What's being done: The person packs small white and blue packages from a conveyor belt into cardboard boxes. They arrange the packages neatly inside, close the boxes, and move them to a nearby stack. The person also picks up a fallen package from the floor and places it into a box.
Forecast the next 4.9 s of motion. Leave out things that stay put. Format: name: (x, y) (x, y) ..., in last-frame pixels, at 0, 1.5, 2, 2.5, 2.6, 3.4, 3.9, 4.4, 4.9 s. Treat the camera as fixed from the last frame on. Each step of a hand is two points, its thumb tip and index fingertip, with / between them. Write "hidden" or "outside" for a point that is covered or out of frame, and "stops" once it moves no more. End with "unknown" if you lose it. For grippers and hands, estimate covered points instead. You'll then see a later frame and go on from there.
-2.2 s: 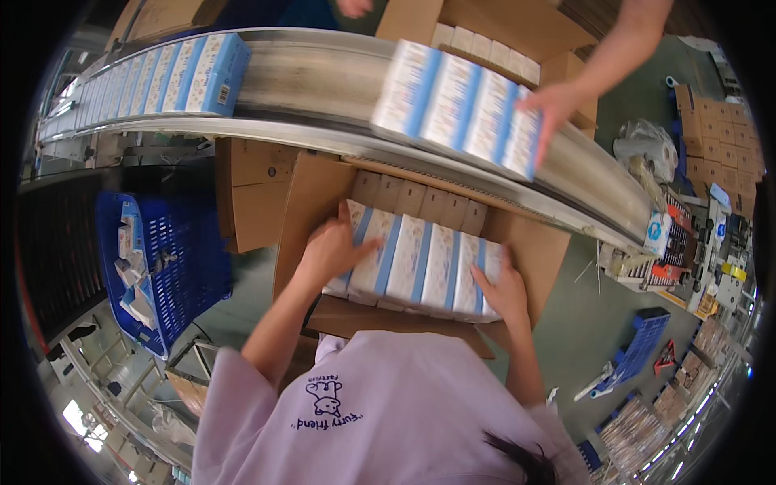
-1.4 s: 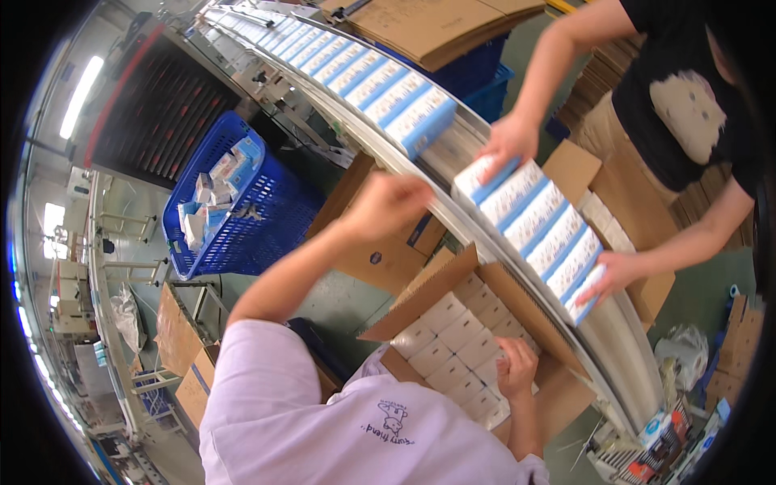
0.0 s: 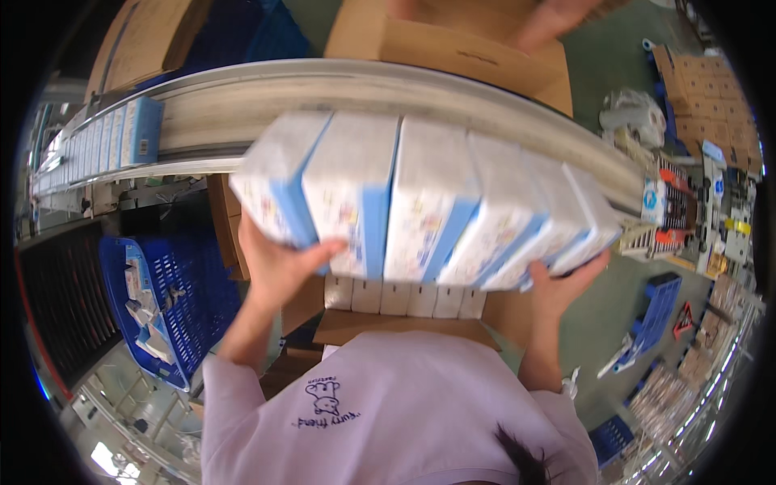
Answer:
brown cardboard box: (406, 309) (411, 256) (402, 255) (438, 246) (462, 250) (585, 307) (638, 253) (671, 215) (680, 218)
left hand: (341, 240)/(290, 182) (397, 229)/(411, 214) (392, 262)/(400, 223) (371, 219)/(348, 211) (403, 221)/(401, 219) (619, 267)/(597, 260) (654, 208)/(637, 211) (669, 214)/(662, 198) (671, 212)/(667, 198)
right hand: (528, 256)/(597, 232) (444, 303)/(455, 285) (445, 274)/(453, 253) (542, 242)/(532, 236) (549, 243)/(532, 238) (583, 350)/(569, 348) (654, 282)/(642, 283) (683, 207)/(682, 210) (678, 210)/(684, 204)

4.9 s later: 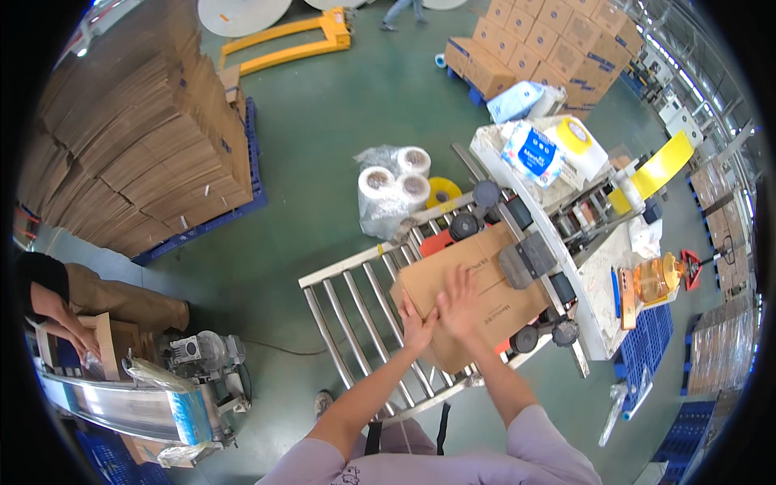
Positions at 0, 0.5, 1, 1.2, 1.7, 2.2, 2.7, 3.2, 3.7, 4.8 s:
left hand: (429, 311)/(401, 295) (307, 452)/(302, 450) outside outside outside unknown
right hand: (441, 295)/(456, 268) (415, 355)/(417, 332) (286, 454)/(283, 446) (283, 425)/(287, 423) (187, 454)/(190, 451) (207, 472)/(209, 471) (150, 484)/(147, 478) unknown

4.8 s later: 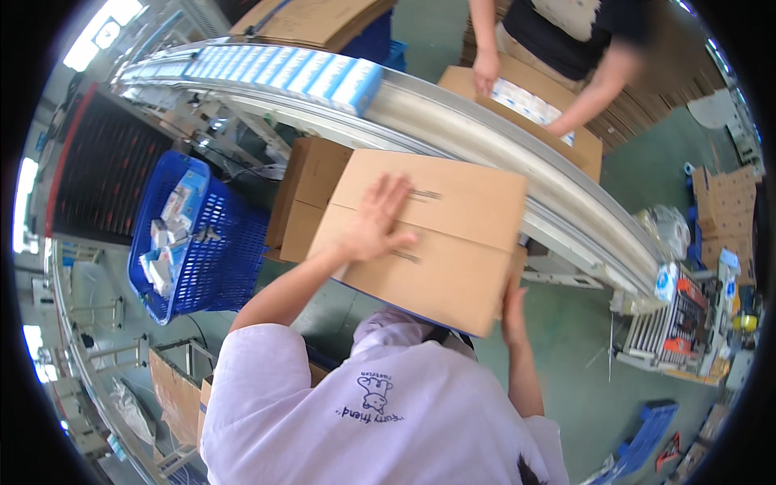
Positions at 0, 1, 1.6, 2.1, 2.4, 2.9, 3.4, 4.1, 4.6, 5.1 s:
brown cardboard box: (422, 236) (446, 244) (464, 254) (445, 251) (446, 254) (453, 251) (452, 253) (445, 252) (428, 238) (428, 238)
row of white and blue tissue packs: hidden hidden hidden hidden hidden hidden (323, 92) (323, 92) (323, 92) (459, 155)
left hand: (407, 236)/(400, 190) (363, 203)/(354, 193) (377, 277)/(377, 237) (370, 268)/(370, 240) (366, 269)/(364, 241) (374, 272)/(372, 250) (377, 276)/(375, 248) (368, 278)/(363, 254) (335, 129)/(333, 114) (411, 117)/(385, 107)
right hand: (523, 283)/(508, 270) (535, 301)/(565, 270) (535, 297)/(558, 275) (522, 282)/(528, 280) (503, 282)/(516, 265) (501, 297)/(522, 276) (504, 300)/(522, 281) (498, 301)/(512, 286) (515, 168)/(516, 158) (507, 153)/(529, 158)

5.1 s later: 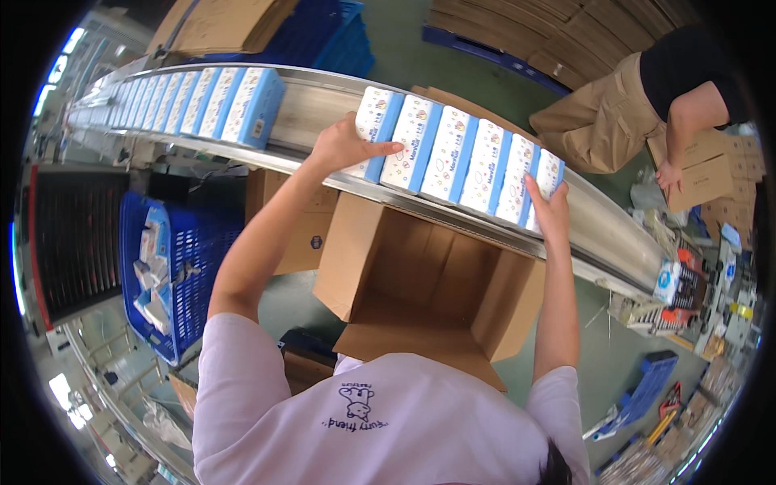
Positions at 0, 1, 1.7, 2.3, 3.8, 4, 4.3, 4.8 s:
row of white and blue tissue packs: (458, 158) (416, 304) (424, 310) stops
row of white and blue tissue packs: (209, 103) (209, 103) (295, 113) (464, 158) (432, 280) stops
row of white and blue tissue packs: hidden hidden (224, 112) (224, 112) (224, 112) (250, 107) (383, 138) (492, 226)
left hand: (396, 142)/(360, 118) (400, 306)/(395, 288) (233, 108)/(200, 102) (400, 147)/(367, 111) (221, 129)/(212, 121) (218, 95)/(188, 94) (318, 115)/(288, 107) (409, 239)/(365, 175)
right hand: (522, 179)/(546, 175) (440, 313)/(454, 300) (494, 216)/(486, 209) (541, 192)/(570, 182) (514, 211)/(515, 186) (506, 200)/(506, 186) (503, 190)/(513, 170) (566, 282)/(616, 270)

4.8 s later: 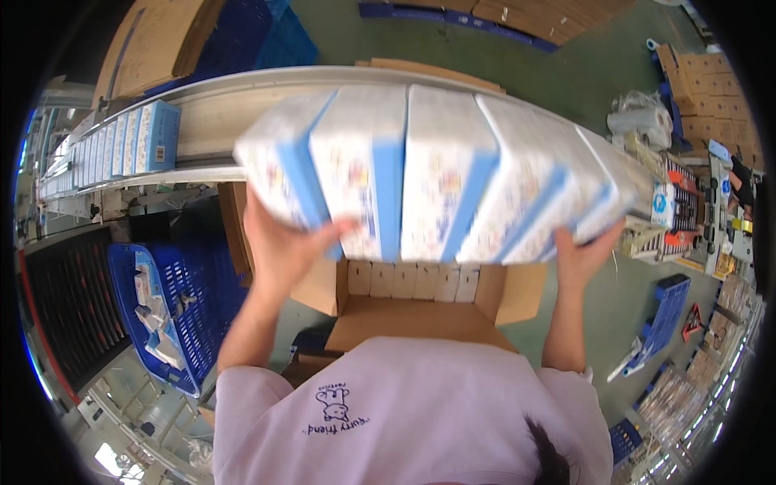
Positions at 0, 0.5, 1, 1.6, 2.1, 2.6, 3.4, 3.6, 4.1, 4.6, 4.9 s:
row of white and blue tissue packs: (436, 179) (421, 231) (422, 224) (413, 216) stops
row of white and blue tissue packs: (127, 143) (127, 143) (127, 143) (127, 143) (249, 119) (416, 119) (411, 303) stops
row of white and blue tissue packs: hidden hidden hidden hidden (119, 146) (119, 146) (119, 146) (119, 146) (183, 131) (374, 124) (406, 171)
left hand: (351, 216)/(294, 162) (390, 260)/(382, 211) (399, 240)/(382, 216) (237, 174)/(238, 166) (188, 107)/(162, 124) (344, 136)/(300, 96) (399, 285)/(375, 278) (312, 229)/(300, 223) (133, 138)/(116, 157) (301, 125)/(265, 114) (314, 154)/(294, 126)
right hand: (547, 223)/(602, 200) (460, 254)/(477, 212) (447, 237)/(473, 216) (440, 239)/(444, 229) (446, 135)/(448, 129) (508, 159)/(562, 128) (452, 295)/(462, 273) (457, 276)/(446, 237) (469, 147)/(470, 141) (449, 121)/(486, 118) (521, 174)/(575, 150)

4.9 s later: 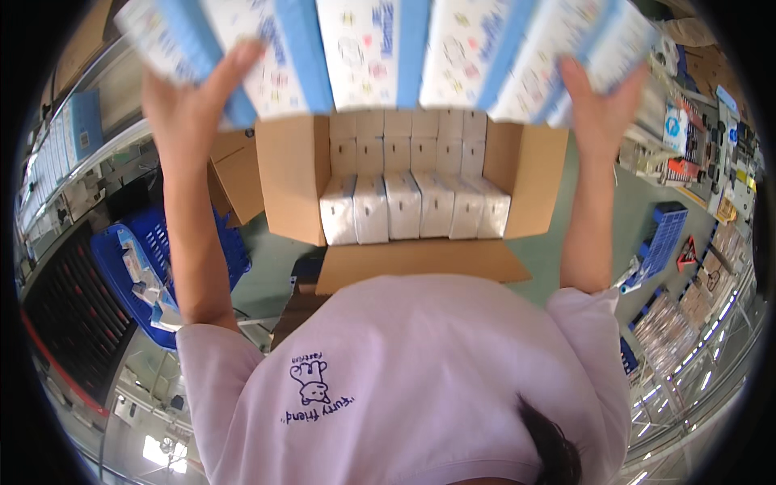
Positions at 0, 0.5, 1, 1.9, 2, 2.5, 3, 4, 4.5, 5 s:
row of white and blue tissue packs: (388, 55) (411, 172) (413, 168) (413, 168) (413, 168) (413, 168) (413, 168) (413, 168) (413, 168) hidden
single white and blue tissue pack: (435, 209) (435, 209) (428, 221) (188, 283) (171, 316) (276, 268) hidden hidden hidden hidden
single white and blue tissue pack: (85, 125) (85, 125) (85, 125) (85, 125) (85, 125) (212, 18) (453, 239) (438, 218) stops
row of white and blue tissue packs: hidden hidden hidden hidden (134, 70) (134, 70) (134, 70) (229, 32) outside (424, 135)
left hand: (254, 48)/(229, 26) (360, 131)/(344, 130) (383, 230)/(406, 207) (205, 299)/(173, 283) (195, 336)/(163, 353) (428, 249)/(433, 245) (397, 247)/(402, 240) (147, 30)/(117, 67) (287, 15)/outside (380, 126)/(317, 109)
right hand: (546, 55)/(605, 42) (463, 139)/(481, 139) (433, 218)/(448, 219) (353, 120)/(344, 106) (270, 67)/(249, 46) (208, 36)/(207, 21) (468, 227)/(464, 208) (414, 11)/outside (520, 3)/outside (506, 146)/(540, 117)

